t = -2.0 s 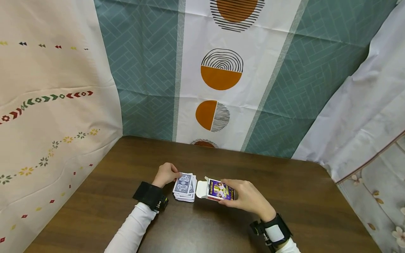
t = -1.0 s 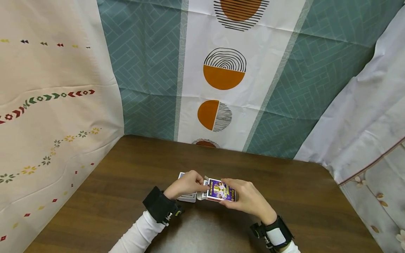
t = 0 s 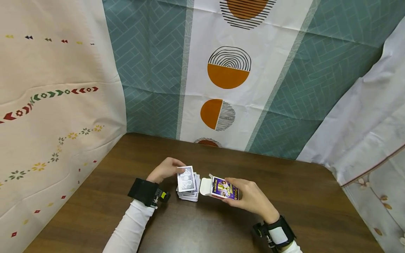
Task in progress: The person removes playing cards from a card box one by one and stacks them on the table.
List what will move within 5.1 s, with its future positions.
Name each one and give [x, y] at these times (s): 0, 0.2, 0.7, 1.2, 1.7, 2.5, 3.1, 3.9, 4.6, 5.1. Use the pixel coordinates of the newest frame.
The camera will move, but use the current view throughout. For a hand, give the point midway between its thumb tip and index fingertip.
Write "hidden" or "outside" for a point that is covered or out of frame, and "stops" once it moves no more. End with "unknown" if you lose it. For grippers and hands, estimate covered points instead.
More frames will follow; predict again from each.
blue-backed playing card: [185, 179] [188, 182] [188, 183] hidden hidden [187, 187] [187, 187] hidden hidden hidden
blue-backed playing card: hidden hidden hidden hidden hidden [204, 183] [192, 170] [186, 185] [185, 189] [185, 192]
left hand: [183, 170] [184, 173] [183, 174] [206, 189] [207, 190] [195, 182] [184, 165] [183, 173] [204, 189] [206, 188]

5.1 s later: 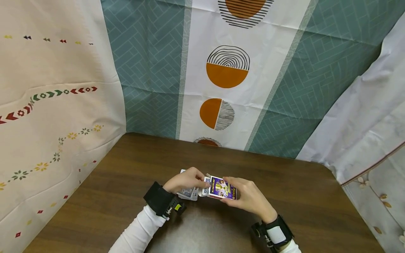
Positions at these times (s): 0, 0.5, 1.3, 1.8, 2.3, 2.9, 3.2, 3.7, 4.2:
blue-backed playing card: [206, 185] [197, 178] [187, 176] [186, 183] [185, 184] [185, 187] [184, 188] [184, 188] hidden
blue-backed playing card: hidden hidden hidden hidden hidden [205, 184] [201, 179] [188, 172] [185, 181]
left hand: [205, 188] [189, 174] [180, 169] [180, 171] [202, 186] [203, 187] [195, 176] [182, 165] [181, 173]

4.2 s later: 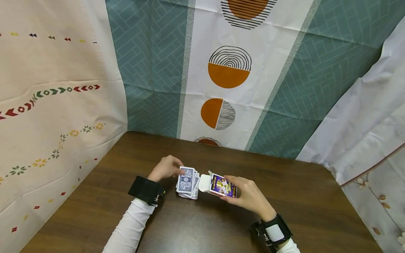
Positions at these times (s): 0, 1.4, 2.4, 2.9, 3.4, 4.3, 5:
blue-backed playing card: hidden hidden [184, 178] [186, 181] [187, 187] stops
blue-backed playing card: hidden hidden hidden hidden hidden [203, 183] [187, 172]
left hand: [182, 172] [204, 189] [179, 169] [186, 168] [188, 171] [202, 185] [179, 167]

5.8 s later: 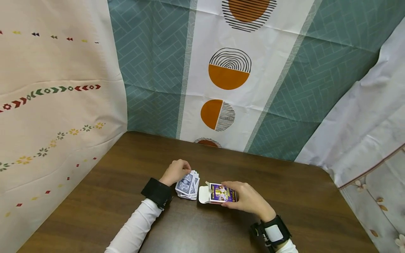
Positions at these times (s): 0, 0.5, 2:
purple card box: [221, 194] [221, 203] [220, 193]
left hand: [188, 172] [189, 169] [220, 206]

